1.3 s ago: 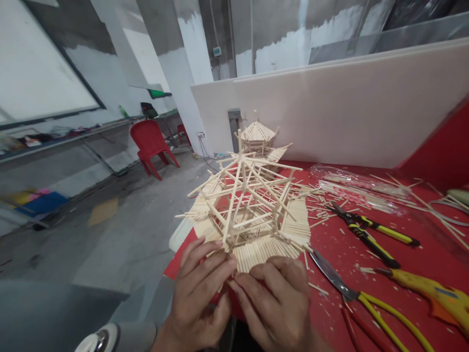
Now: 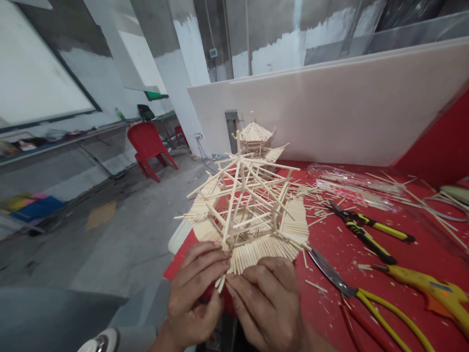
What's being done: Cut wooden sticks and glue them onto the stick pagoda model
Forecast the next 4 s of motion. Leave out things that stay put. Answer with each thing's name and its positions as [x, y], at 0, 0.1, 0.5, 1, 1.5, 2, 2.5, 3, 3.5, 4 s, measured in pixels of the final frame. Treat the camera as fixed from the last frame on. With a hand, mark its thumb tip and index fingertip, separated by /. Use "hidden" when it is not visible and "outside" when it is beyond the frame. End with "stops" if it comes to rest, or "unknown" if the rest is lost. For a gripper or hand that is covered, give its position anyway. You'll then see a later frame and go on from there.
short wooden stick: [229, 273] [228, 273] [229, 273] [231, 273] [246, 274] stops
left hand: [216, 282]/[232, 271] [217, 283]/[232, 270] [221, 284]/[233, 269] [230, 288]/[236, 271] [235, 280]/[249, 272] [231, 284]/[245, 272] [234, 279]/[250, 264] [233, 276]/[254, 265] [231, 275]/[252, 264] [229, 278]/[249, 266]
right hand: [240, 289]/[232, 280] [240, 290]/[231, 279] [253, 294]/[247, 286] [272, 273]/[259, 267] [265, 288]/[257, 277] [254, 292]/[244, 280] [256, 286]/[250, 278] [256, 287]/[247, 278] [253, 286]/[248, 280] [252, 286]/[249, 280]

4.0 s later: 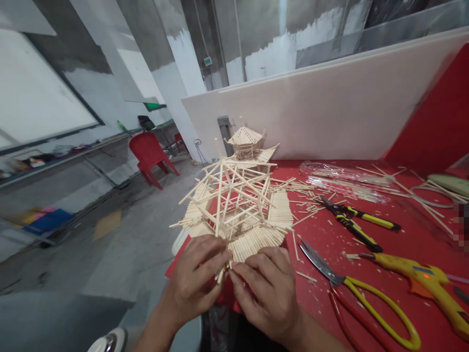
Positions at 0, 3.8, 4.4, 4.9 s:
yellow hot glue gun: [421, 274] [358, 253] [266, 235] [265, 234]
short wooden stick: [230, 264] [213, 244] [210, 247] [214, 247]
left hand: [219, 270]/[234, 257] [203, 248]/[204, 244] [206, 250]/[212, 249] [212, 249]/[218, 248]
right hand: [238, 275]/[234, 269] [335, 279]/[357, 278] [280, 255]/[284, 241] [281, 255]/[283, 243]

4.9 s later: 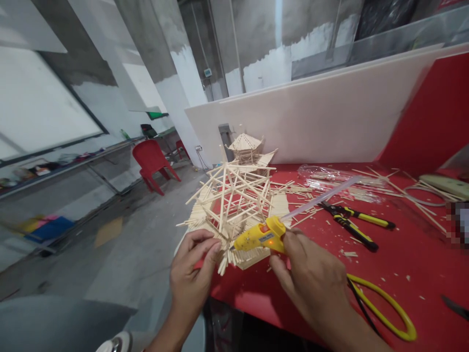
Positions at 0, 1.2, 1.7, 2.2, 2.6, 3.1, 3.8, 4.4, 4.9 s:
yellow hot glue gun: [266, 235] [264, 241] [322, 251] [427, 271] stops
short wooden stick: [219, 243] [224, 247] [221, 253] [237, 267] [238, 271] [239, 281] [238, 282] [230, 258] [230, 257]
left hand: [217, 245]/[222, 245] [219, 252]/[226, 248] [210, 262]/[219, 254] [224, 290]/[238, 285] [228, 305]/[244, 289] [227, 290]/[238, 281] [226, 298]/[238, 276] [227, 264]/[223, 240] [226, 265]/[223, 243]
right hand: [281, 249]/[282, 239] [273, 257]/[283, 247] unknown

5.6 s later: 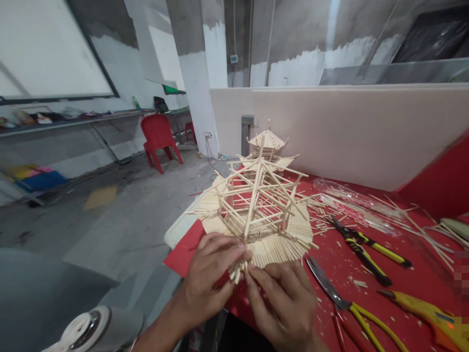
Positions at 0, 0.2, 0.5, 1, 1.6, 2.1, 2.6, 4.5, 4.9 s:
right hand: [253, 277]/[250, 269] [251, 276]/[250, 268] [255, 276]/[250, 271] [253, 278]/[251, 273] [258, 274]/[257, 267] [253, 275]/[253, 265] [257, 274]/[259, 264] outside/[345, 350] [418, 324]/[401, 320]

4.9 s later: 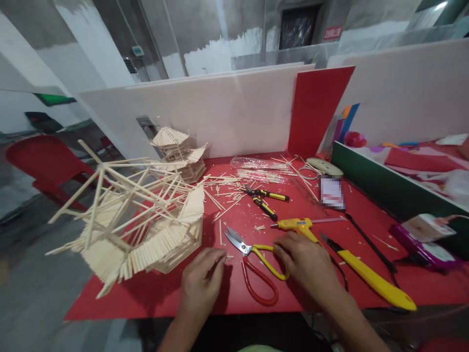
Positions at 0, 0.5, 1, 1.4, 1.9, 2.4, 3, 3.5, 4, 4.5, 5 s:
scissors with red and yellow handles: [246, 250] [246, 250] [246, 250] [246, 250] [246, 250] [246, 250] [246, 250] [246, 250] [247, 252] [257, 264] [246, 269]
longer wooden stick: [221, 232] [221, 232] [221, 229] [219, 248] [173, 285] [125, 285] [122, 289] [193, 272] [221, 247] [225, 238] [234, 243]
left hand: [222, 260]/[228, 256] [219, 242]/[221, 239] [215, 243]/[222, 244] [204, 257]/[209, 259] [170, 308]/[188, 323] [141, 317]/[155, 308] [126, 306]/[140, 308] [197, 297]/[203, 299] [223, 262]/[225, 265] [224, 252]/[226, 257] [229, 258]/[232, 267]
right hand: [280, 246]/[275, 248] [249, 243]/[250, 252] [269, 256]/[268, 264] [222, 250]/[221, 238] [158, 277]/[171, 277] [122, 253]/[144, 270] [105, 270]/[136, 278] [215, 261]/[221, 276] [272, 280]/[256, 249] [257, 298]/[255, 261] [246, 289]/[242, 268]

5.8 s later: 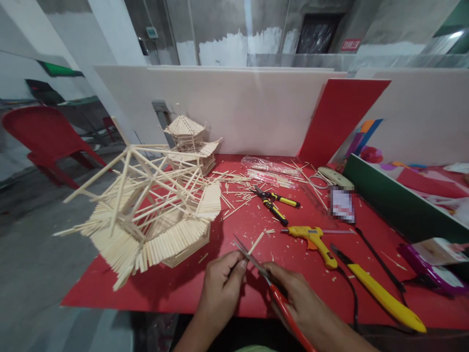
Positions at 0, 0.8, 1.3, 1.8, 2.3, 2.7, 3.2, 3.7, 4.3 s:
scissors with red and yellow handles: [264, 274] [267, 283] [267, 286] [270, 287] [277, 259] [251, 245] [251, 245] [261, 249] [270, 258]
longer wooden stick: [255, 244] [257, 254] [258, 260] [259, 260] [237, 251] [239, 261] [236, 242] [228, 249] [224, 256]
left hand: [248, 260]/[246, 283] [253, 271]/[251, 284] [250, 280]/[254, 284] [253, 278]/[254, 285] [233, 263]/[234, 276] [238, 267]/[241, 283] [237, 246]/[237, 261] [232, 251]/[233, 257] [226, 258]/[229, 263]
right hand: [271, 296]/[263, 291] [273, 305]/[263, 298] [276, 313]/[259, 289] [283, 317]/[263, 282] [277, 276]/[278, 254] [250, 263]/[243, 260] [247, 247]/[246, 251] [260, 242]/[257, 239] [295, 281]/[277, 250]

